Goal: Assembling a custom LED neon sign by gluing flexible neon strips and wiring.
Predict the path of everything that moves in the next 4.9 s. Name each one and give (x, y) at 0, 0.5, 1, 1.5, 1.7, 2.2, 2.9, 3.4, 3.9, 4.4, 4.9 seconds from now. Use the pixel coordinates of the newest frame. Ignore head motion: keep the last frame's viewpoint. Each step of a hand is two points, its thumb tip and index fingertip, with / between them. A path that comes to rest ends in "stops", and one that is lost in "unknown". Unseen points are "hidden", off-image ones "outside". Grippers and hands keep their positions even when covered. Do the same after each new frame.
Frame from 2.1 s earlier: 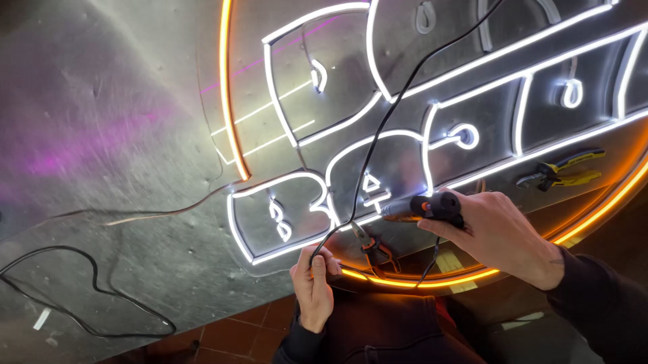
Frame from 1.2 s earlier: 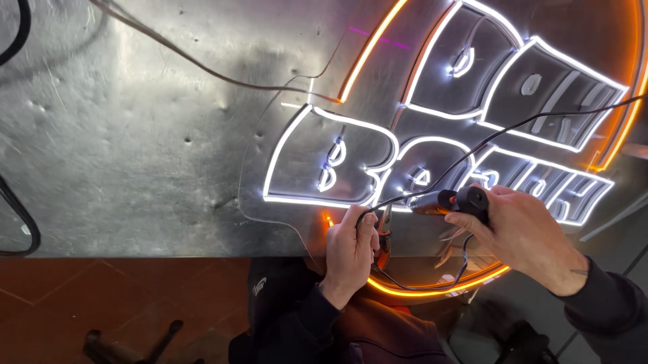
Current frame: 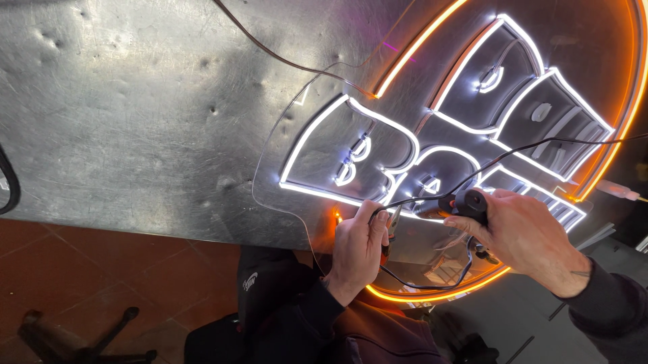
black hot glue gun: (454, 206) (454, 204) (458, 206) (457, 210) (456, 210) (455, 211) (456, 237) (445, 238) (447, 240) (441, 242) (439, 241)
left hand: (386, 211)/(384, 221) (389, 210)/(388, 219) (390, 211)/(389, 218) (386, 211)/(387, 217) (386, 211)/(387, 218) (387, 212)/(387, 220) (382, 216)/(380, 223) (382, 218)/(381, 223) (381, 218)/(381, 224) (376, 219)/(377, 227) (372, 220)/(373, 229)
right hand: (445, 225)/(468, 214) (444, 223)/(464, 209) (447, 225)/(465, 212) (449, 228)/(467, 218) (448, 228)/(466, 220) (444, 230)/(460, 216) (456, 248)/(462, 243) (444, 249)/(450, 248) (443, 251)/(450, 250) (445, 251)/(442, 255) (442, 251)/(438, 249)

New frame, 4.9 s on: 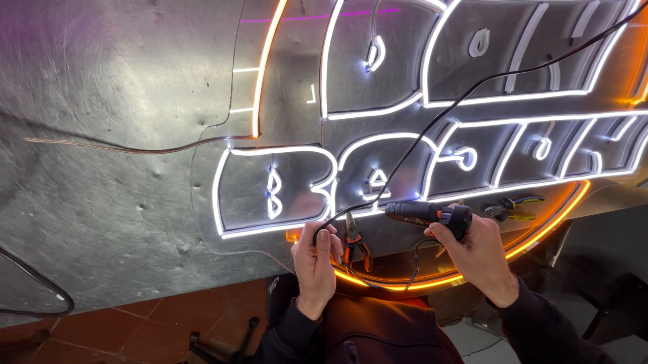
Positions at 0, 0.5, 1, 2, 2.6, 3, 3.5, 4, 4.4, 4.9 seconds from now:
black hot glue gun: (430, 214) (424, 214) (422, 229) (413, 238) (411, 232) (411, 231) (418, 235) stops
left hand: (324, 228)/(334, 234) (324, 228)/(334, 235) (322, 229)/(331, 234) (322, 229)/(326, 205) (326, 228)/(331, 206) (327, 227)/(331, 205) stops
right hand: (433, 226)/(435, 222) (427, 225)/(429, 226) (439, 230)/(420, 241) (411, 250)/(412, 232) (410, 242)/(407, 231) (410, 241)/(408, 236) (417, 246)/(411, 235) (410, 247)/(417, 238) (412, 247)/(407, 242) (415, 250)/(408, 239)

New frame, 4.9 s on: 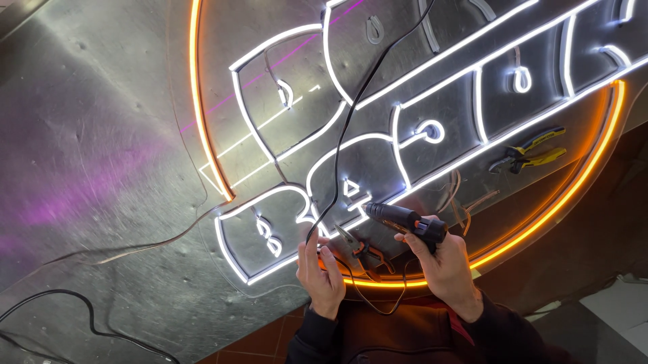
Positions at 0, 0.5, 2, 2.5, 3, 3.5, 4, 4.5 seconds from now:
black hot glue gun: (407, 221) (405, 220) (389, 323) (345, 289) (317, 268) (336, 279) (351, 280) (329, 291)
long translucent glue stick: hidden hidden outside outside outside outside (614, 279) (573, 317)
left hand: (324, 247)/(316, 227) (325, 246)/(316, 226) (378, 305)/(380, 276) unknown
right hand: (408, 234)/(401, 226) (405, 233)/(404, 225) (405, 336)/(377, 310) (566, 114)/(555, 105) outside outside (431, 291)/(424, 280) (401, 307)/(396, 296)

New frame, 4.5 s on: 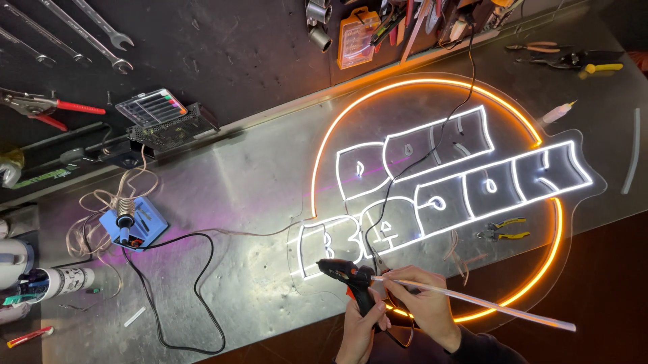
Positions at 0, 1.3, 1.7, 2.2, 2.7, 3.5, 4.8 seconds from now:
black hot glue gun: (349, 275) (395, 291) (435, 263) (432, 235) (431, 230) stops
long translucent glue stick: (476, 301) (491, 337) (532, 325) (522, 234) (508, 220) (506, 222) (504, 224)
left hand: (383, 301)/(380, 303) (408, 333)/(400, 317) (380, 275)/(378, 258) (379, 258)/(370, 241) stops
right hand: (388, 282)/(387, 275) (383, 312)/(373, 298) (434, 276)/(422, 267) (438, 240)/(432, 238) (437, 235)/(429, 238) (437, 238)/(430, 243) (435, 237)/(428, 237)

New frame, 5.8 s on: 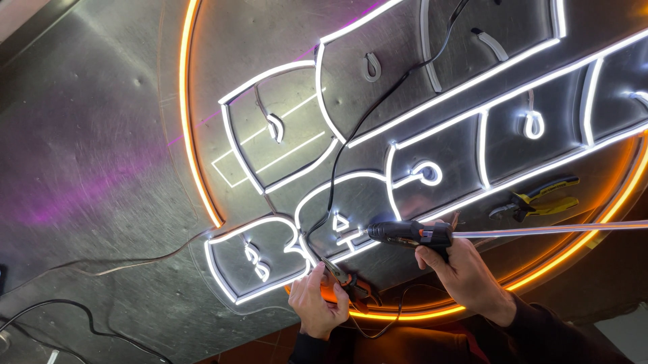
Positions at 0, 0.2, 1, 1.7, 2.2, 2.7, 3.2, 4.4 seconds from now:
black hot glue gun: (411, 235) (412, 236) (410, 238) (409, 242) (412, 249) (413, 258) (416, 253) (417, 253)
long translucent glue stick: (552, 231) (553, 231) (550, 243) (550, 257) (547, 279) (542, 303) stops
right hand: (418, 249)/(425, 264) (420, 250)/(427, 265) (416, 257)/(412, 259) (414, 259)/(411, 244) (414, 266)/(413, 243) (413, 275)/(418, 252) (414, 272)/(419, 251) (416, 271)/(418, 250)

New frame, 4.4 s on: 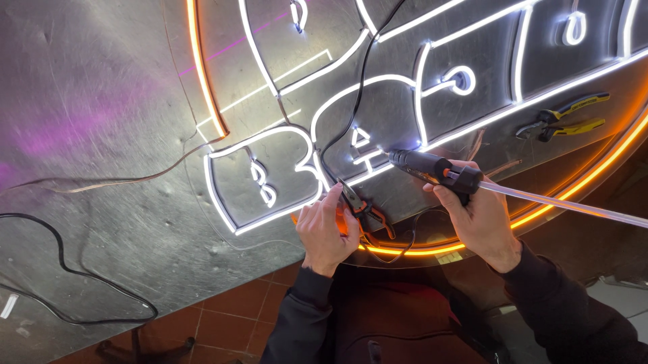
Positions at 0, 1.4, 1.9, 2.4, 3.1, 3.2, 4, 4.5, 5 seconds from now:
black hot glue gun: (437, 170) (436, 171) (436, 169) (437, 167) (439, 178) (448, 171) (386, 209) (380, 204) (380, 204)
long translucent glue stick: (567, 204) (568, 213) (572, 211) (575, 208) (580, 210) (589, 181) (456, 300) (437, 293) (437, 293)
right hand: (436, 187)/(438, 168) (434, 188)/(440, 169) (436, 187)/(442, 167) (437, 185)/(442, 163) (442, 195)/(439, 175) (460, 186)/(440, 178) (389, 231)/(391, 194) (392, 224)/(378, 191) (394, 222)/(377, 190)

